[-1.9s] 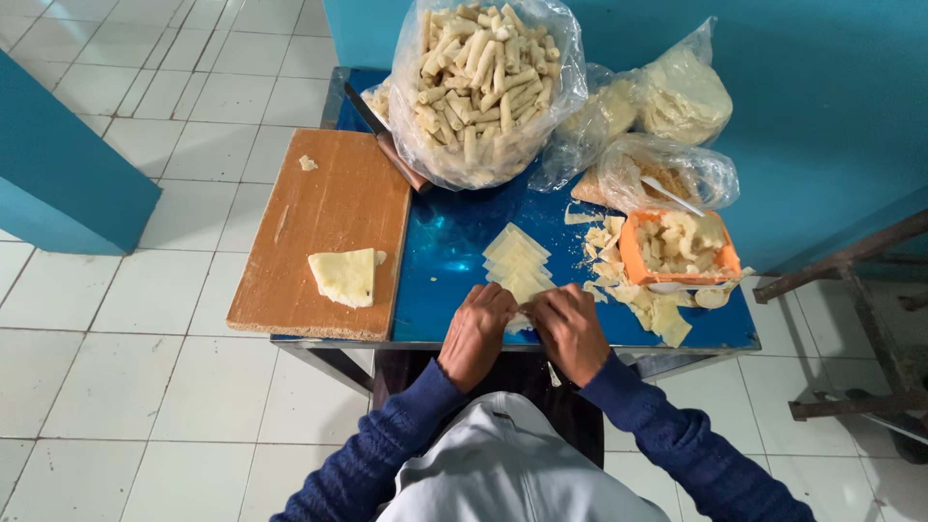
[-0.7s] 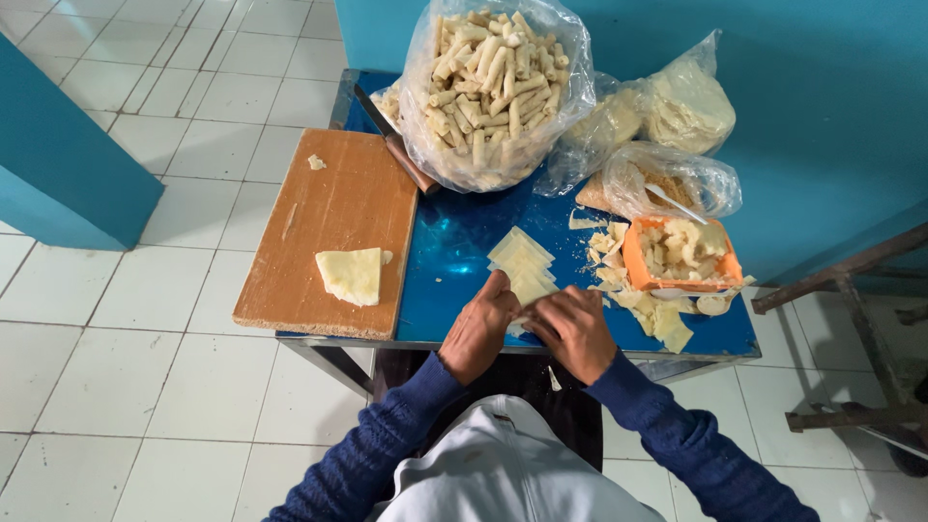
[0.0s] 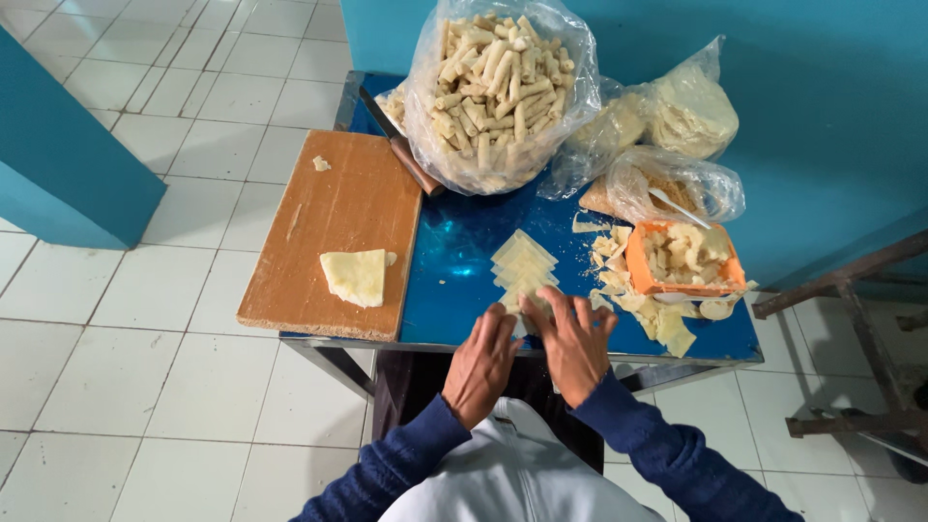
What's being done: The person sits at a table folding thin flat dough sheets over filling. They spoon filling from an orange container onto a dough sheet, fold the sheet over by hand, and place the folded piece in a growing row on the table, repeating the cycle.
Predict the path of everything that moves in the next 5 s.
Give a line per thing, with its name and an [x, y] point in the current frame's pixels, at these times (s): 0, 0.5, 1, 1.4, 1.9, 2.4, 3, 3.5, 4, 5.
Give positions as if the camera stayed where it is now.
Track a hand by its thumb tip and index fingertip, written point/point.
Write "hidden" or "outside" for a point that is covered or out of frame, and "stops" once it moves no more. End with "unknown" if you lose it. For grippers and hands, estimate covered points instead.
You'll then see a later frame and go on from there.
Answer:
white plastic spoon: [679, 207] [679, 207] [679, 207] [679, 207] [679, 207] [670, 205] [673, 203] [681, 203] [547, 299] hidden
thin pale dough sheet: [523, 318] [526, 289] [575, 190] hidden hidden hidden hidden hidden hidden hidden
left hand: [519, 345]/[515, 318] [533, 359]/[526, 316] [530, 366]/[536, 327] [512, 358]/[512, 328] [505, 320]/[491, 305] [505, 314]/[505, 309] [501, 316]/[497, 288] [502, 317]/[497, 284] [504, 319]/[496, 286] [492, 309]/[486, 298]
right hand: [543, 325]/[524, 297] [531, 297]/[516, 251] [583, 182]/[604, 126] [619, 185]/[610, 163] [576, 312]/[571, 305] [688, 206]/[676, 205] [686, 198]/[672, 199] [692, 200]/[690, 193] [568, 303]/[565, 299] [677, 188]/[673, 185]

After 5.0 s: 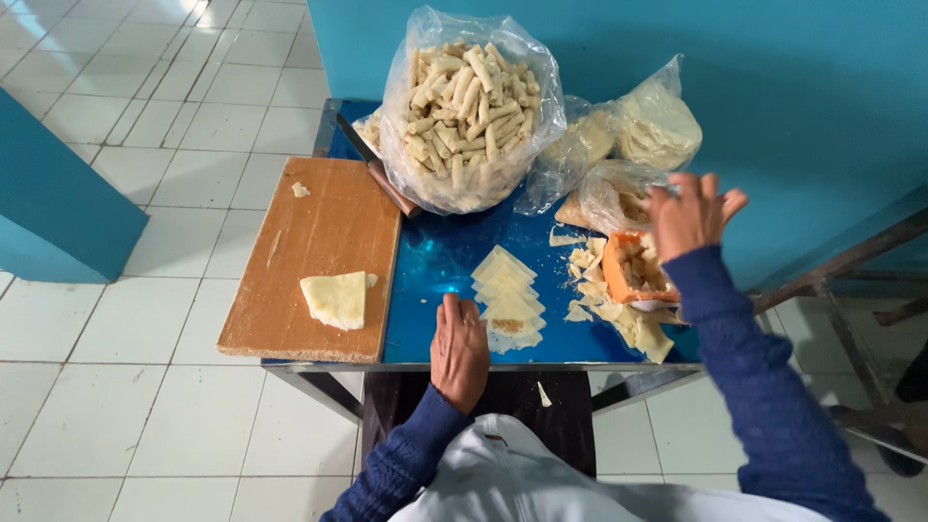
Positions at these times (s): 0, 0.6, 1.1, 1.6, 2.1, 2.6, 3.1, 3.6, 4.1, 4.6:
left hand: [479, 325]/[472, 315] [488, 325]/[485, 323] [506, 333]/[497, 313] [512, 364]/[505, 318] [506, 338]/[504, 331] [498, 323]/[503, 320] [501, 308]/[503, 307] [504, 322]/[505, 308] [498, 314]/[503, 301] [488, 322]/[500, 301]
right hand: [651, 198]/[647, 195] [543, 322]/[550, 319] [550, 334]/[541, 309] [543, 343]/[534, 319] [528, 312]/[531, 305] [524, 335]/[518, 319] [517, 312]/[518, 303] [514, 311]/[514, 305] [525, 311]/[517, 299] [534, 322]/[518, 299]

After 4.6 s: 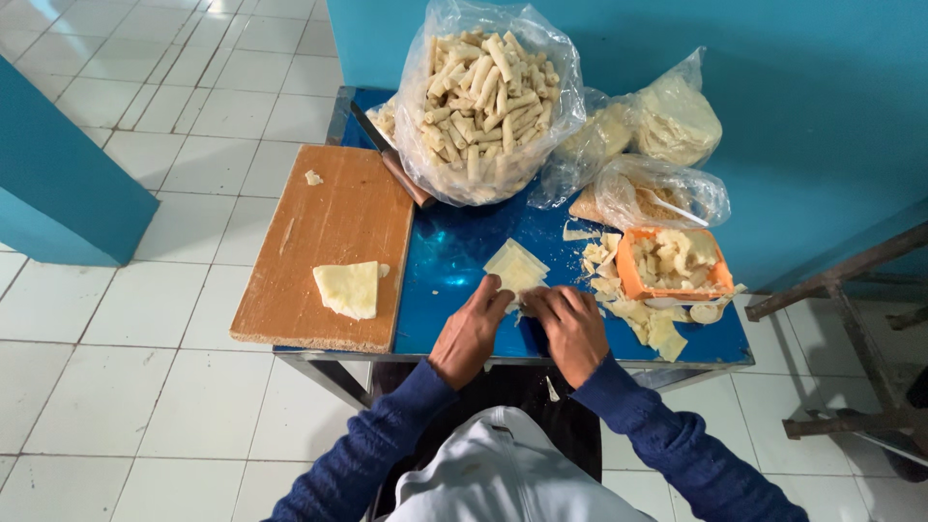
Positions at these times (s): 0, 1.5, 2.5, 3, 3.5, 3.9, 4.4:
white plastic spoon: [674, 213] [674, 213] [676, 221] [674, 206] [546, 290] [544, 299] [681, 196]
left hand: [497, 315]/[509, 294] [528, 340]/[536, 307] [502, 302]/[489, 292] [501, 300]/[496, 291] [504, 298]/[498, 283] [514, 301]/[501, 276] [520, 304]/[510, 282]
right hand: [542, 317]/[527, 293] [666, 104]/[661, 117] [691, 207]/[682, 212] [702, 206]/[697, 202] [575, 289]/[573, 288] [582, 308]/[570, 298] [705, 197]/[708, 207]

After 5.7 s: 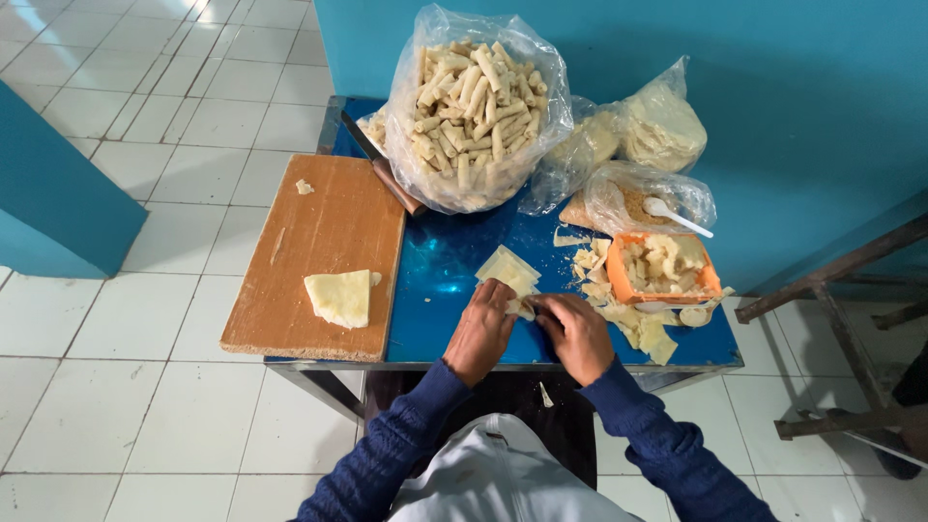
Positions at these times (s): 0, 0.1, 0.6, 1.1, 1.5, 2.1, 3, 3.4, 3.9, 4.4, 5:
thin pale dough sheet: [521, 307] [519, 307] [517, 297] [514, 299] [513, 300] [512, 298] [518, 271] [521, 264] [552, 93] hidden hidden
left hand: [514, 316]/[513, 296] [512, 313]/[512, 296] [509, 299]/[505, 298] [510, 309]/[504, 299] [512, 297]/[504, 292] [508, 294]/[505, 287] [520, 327]/[517, 295] [525, 328]/[524, 298] [528, 326]/[529, 298] [489, 284]/[482, 267] [489, 290]/[479, 282]
right hand: [541, 317]/[534, 298] [539, 318]/[530, 300] [524, 288]/[528, 284] [520, 301]/[520, 293] [516, 296]/[518, 288] [520, 295]/[519, 287] [548, 274]/[511, 239] [514, 262]/[513, 230] [563, 83]/[554, 63] [667, 192]/[662, 193] [664, 211]/[658, 206]

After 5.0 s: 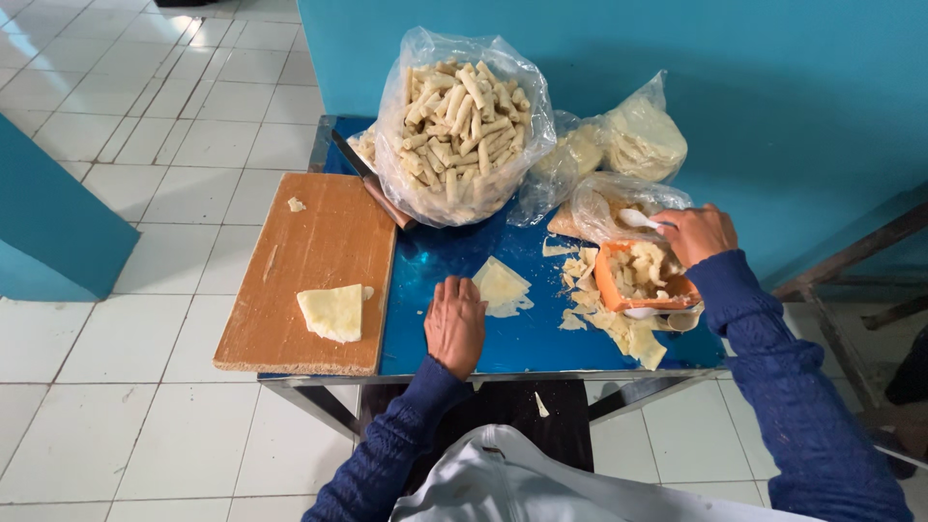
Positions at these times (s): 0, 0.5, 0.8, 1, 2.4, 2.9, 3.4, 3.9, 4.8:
white plastic spoon: [648, 222] [638, 230] [646, 222] [644, 225] [650, 218] [658, 221] [519, 324] [511, 337] [649, 227]
thin pale dough sheet: [506, 299] [506, 299] [506, 299] [512, 301] [497, 334] stops
left hand: [482, 301]/[472, 294] [474, 297]/[471, 288] [478, 301]/[482, 288] [488, 310]/[502, 293] [470, 329]/[455, 309] [468, 343]/[455, 316] [478, 349]/[459, 316] [481, 341]/[460, 315] [492, 366]/[481, 333]
right hand: [651, 220]/[645, 214] [643, 227]/[646, 231] [655, 224]/[655, 219] [652, 227]/[651, 217] [657, 208]/[652, 215] [666, 212]/[663, 214] [541, 322]/[539, 319] [542, 337]/[526, 329] [547, 324]/[537, 317]

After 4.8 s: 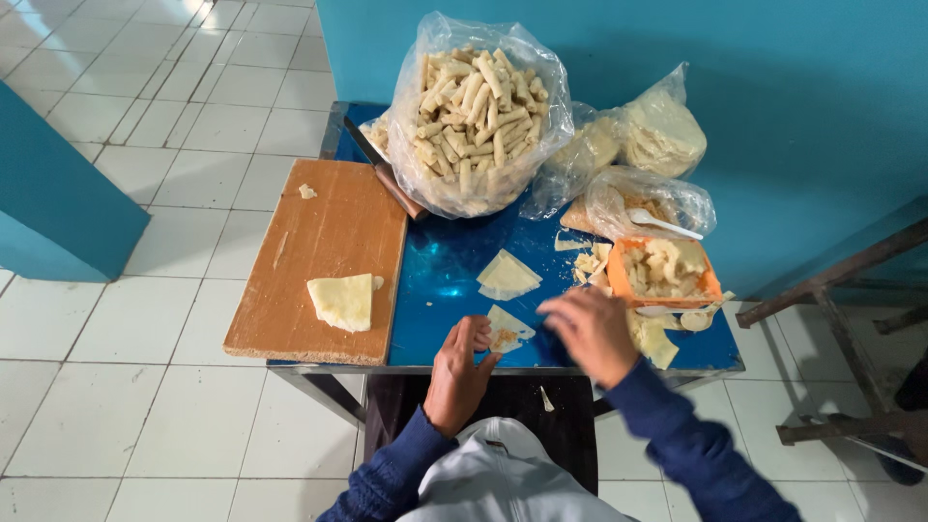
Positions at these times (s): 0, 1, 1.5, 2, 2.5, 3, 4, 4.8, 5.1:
thin pale dough sheet: [506, 331] [501, 328] [499, 324] [500, 322] [499, 320] [500, 317] [525, 265] hidden hidden
thin pale dough sheet: [508, 274] [508, 274] [508, 274] [508, 274] [508, 274] [508, 274] [504, 272] [536, 270] [503, 308]
left hand: [498, 359]/[488, 326] [497, 343]/[502, 337] [492, 326]/[490, 322] [501, 333]/[493, 331] [497, 324]/[492, 320] [496, 326]/[492, 315] [497, 278]/[481, 263] [537, 268]/[522, 238] [488, 312]/[476, 276]
right hand: [554, 318]/[545, 311] [514, 341]/[510, 328] [508, 324]/[509, 317] [508, 335]/[507, 322] [505, 324]/[503, 316] [509, 322]/[507, 313] [533, 276]/[525, 272] [660, 203]/[656, 207] [662, 206]/[658, 207]

